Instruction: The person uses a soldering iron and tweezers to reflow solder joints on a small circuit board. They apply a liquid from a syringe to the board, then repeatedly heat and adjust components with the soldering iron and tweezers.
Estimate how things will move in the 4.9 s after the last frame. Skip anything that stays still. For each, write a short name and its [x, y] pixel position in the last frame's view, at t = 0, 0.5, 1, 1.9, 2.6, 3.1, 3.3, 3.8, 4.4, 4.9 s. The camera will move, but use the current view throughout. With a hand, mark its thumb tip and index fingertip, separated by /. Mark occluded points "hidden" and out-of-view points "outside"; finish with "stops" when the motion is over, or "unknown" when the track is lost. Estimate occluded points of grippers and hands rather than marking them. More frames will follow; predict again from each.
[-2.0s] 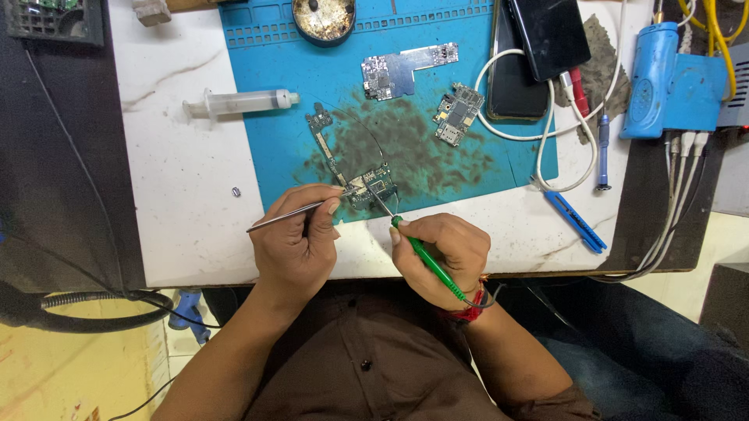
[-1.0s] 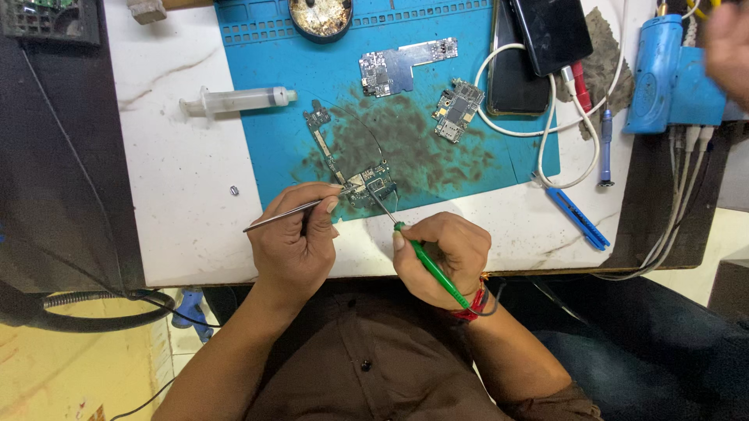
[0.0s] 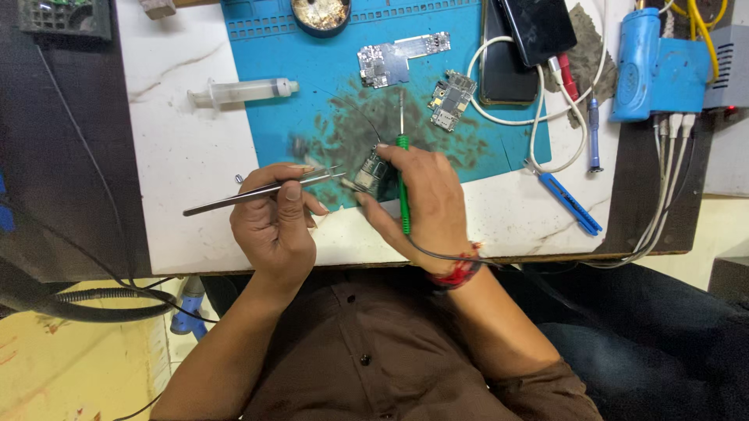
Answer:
green soldering iron: [404, 175] [424, 178] [397, 175] [431, 213] [427, 211] [427, 211] [429, 211] [473, 212] outside outside
metal tweezers: [264, 192] [296, 207] [296, 203] [308, 191] [307, 190] [307, 188] [305, 184] [306, 180] [306, 175] [312, 181]
left hand: [295, 184]/[300, 172] [332, 194]/[327, 178] [333, 190]/[327, 175] [341, 180]/[336, 174] [341, 179]/[336, 171] [339, 177]/[335, 170] [337, 173]/[333, 166] [340, 170]/[337, 160] [341, 167]/[337, 157] [346, 172]/[340, 161]
right hand: [363, 200]/[382, 150] [407, 192]/[423, 141] [378, 201]/[380, 153] [405, 201]/[416, 199] [401, 199]/[411, 199] [400, 197]/[411, 196] [403, 196]/[414, 197] [446, 190]/[462, 187] outside outside

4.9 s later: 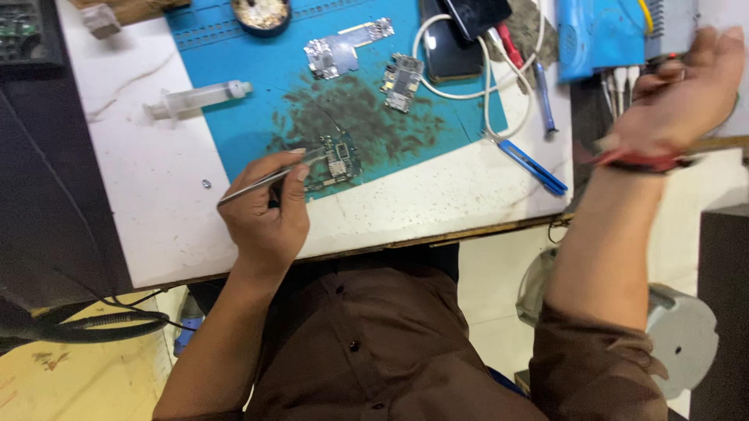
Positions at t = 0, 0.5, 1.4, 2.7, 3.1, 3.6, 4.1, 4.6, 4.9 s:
green soldering iron: [717, 74] [681, 52] stops
metal tweezers: [272, 178] [272, 177] [262, 173] [248, 166] [244, 176] [312, 210] [381, 180] stops
clear plastic syringe: [200, 98] [200, 98] [200, 98] [200, 98] [200, 98] [200, 98] [200, 98] [258, 154] [260, 153]
white charging cable: [461, 97] [456, 92] [461, 91] [448, 105] stops
left hand: [304, 165]/[297, 155] [303, 164]/[294, 152] [294, 160]/[284, 151] [280, 154]/[273, 144] [273, 161]/[266, 150] [327, 202]/[312, 185] [229, 134]/[201, 97] [274, 159]/[259, 143] [275, 162]/[262, 144]
right hand: [716, 27]/[696, 24] [497, 30]/[497, 31] outside [448, 42]/[447, 27] [420, 66]/[417, 42] [319, 201]/[309, 164] [338, 171]/[344, 150] [346, 174]/[346, 148] [350, 176]/[350, 157]

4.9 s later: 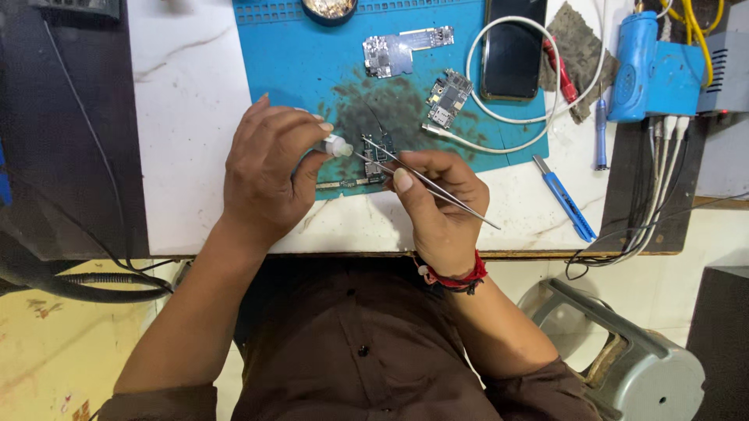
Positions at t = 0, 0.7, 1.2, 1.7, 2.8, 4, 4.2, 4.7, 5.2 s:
green soldering iron: outside outside outside outside [664, 176] [435, 226] stops
metal tweezers: [431, 187] [438, 187] [446, 188] [373, 231] [315, 203] [322, 205] [321, 206] [317, 199] [317, 199]
clear plastic syringe: [321, 141] [330, 144] [287, 104] stops
left hand: [329, 152]/[325, 133] [337, 156]/[333, 136] [348, 160]/[350, 125] [386, 201]/[393, 182] [352, 188]/[347, 188] [354, 194]/[350, 190] [354, 194]/[351, 191] [348, 187]/[346, 186] [350, 186]/[346, 187]
right hand: [404, 180]/[406, 161] [410, 173]/[417, 166] [422, 183]/[443, 167] [428, 229]/[433, 214] [680, 215]/[674, 202] [414, 219]/[423, 218] stops

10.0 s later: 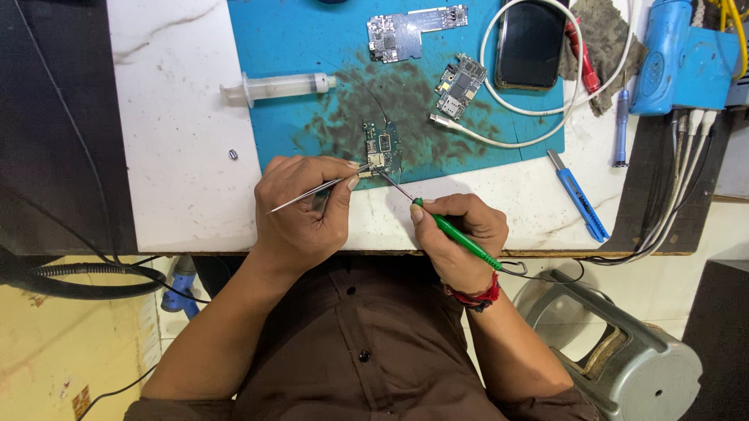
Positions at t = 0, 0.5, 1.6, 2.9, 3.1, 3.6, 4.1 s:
green soldering iron: [447, 227] [446, 226] [445, 226] [413, 187] [403, 178] [421, 200] [404, 186]
metal tweezers: [316, 189] [316, 189] [317, 189] [264, 184] [279, 170] [291, 178] [291, 178]
green L-shaped circuit board: [379, 152] [379, 152] [379, 152] [350, 142] [348, 142] stops
left hand: [353, 176]/[349, 175] [354, 176]/[349, 176] [352, 176]/[348, 177] [311, 176]/[300, 165] [319, 158]/[309, 150] [330, 163]/[325, 156] [329, 162]/[324, 154]
right hand: [418, 211]/[428, 208] [418, 210]/[427, 208] [417, 210]/[426, 208] [385, 179]/[386, 140] [365, 187]/[382, 142] [404, 197]/[413, 164] [375, 195]/[385, 164]

